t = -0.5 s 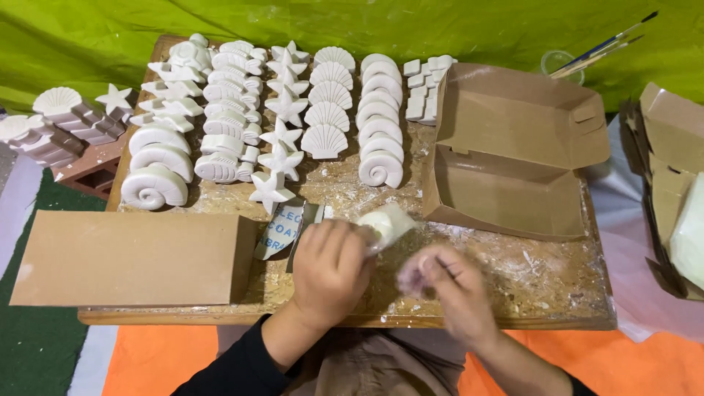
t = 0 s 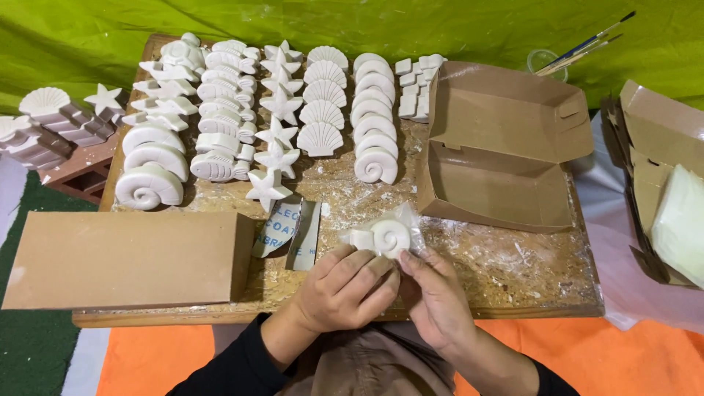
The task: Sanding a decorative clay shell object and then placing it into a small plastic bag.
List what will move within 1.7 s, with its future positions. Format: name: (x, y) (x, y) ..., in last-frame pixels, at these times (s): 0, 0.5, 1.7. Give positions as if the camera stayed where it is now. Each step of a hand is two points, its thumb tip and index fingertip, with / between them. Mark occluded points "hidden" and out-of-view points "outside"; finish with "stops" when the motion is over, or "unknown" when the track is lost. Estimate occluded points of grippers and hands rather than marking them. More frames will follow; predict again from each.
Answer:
white spiral clay shell in a clear plastic bag: (388, 238) (482, 162) (440, 190)
left hand: (396, 272)/(396, 272) (366, 290)/(374, 291) (362, 269)/(364, 264)
right hand: (402, 255)/(395, 240) (493, 158)/(487, 152) (451, 191)/(457, 185)

